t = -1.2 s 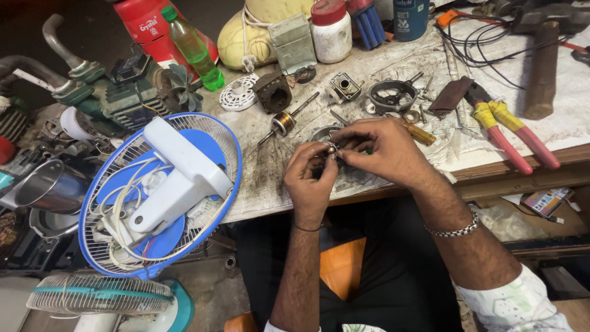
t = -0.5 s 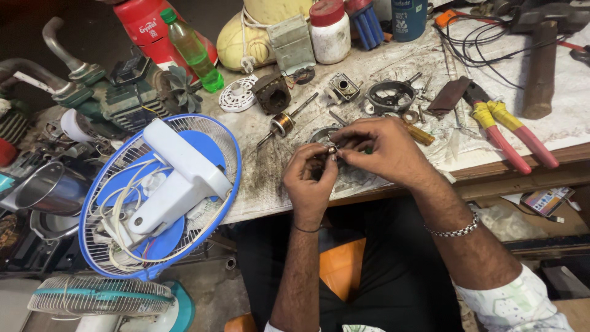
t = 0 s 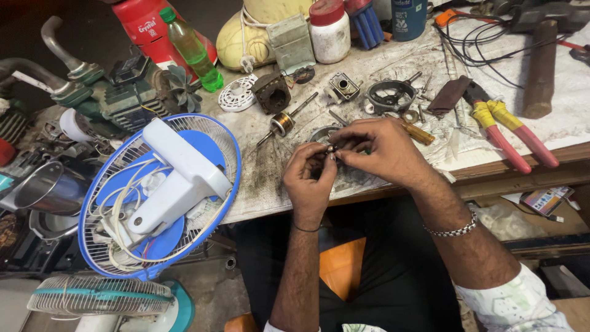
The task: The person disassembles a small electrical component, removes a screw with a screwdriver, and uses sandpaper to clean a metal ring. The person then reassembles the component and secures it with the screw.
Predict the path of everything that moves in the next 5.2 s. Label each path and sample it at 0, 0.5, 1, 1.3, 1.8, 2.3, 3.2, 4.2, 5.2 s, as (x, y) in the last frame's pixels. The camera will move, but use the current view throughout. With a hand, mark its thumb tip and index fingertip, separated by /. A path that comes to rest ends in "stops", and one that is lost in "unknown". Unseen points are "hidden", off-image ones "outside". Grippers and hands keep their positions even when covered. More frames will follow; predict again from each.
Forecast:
left hand: (331, 157)/(326, 147) (330, 156)/(323, 143) (331, 157)/(326, 145) (330, 157)/(324, 145) (332, 157)/(322, 142) (330, 158)/(321, 142) (331, 156)/(327, 147) (331, 159)/(309, 138) (335, 160)/(315, 137)

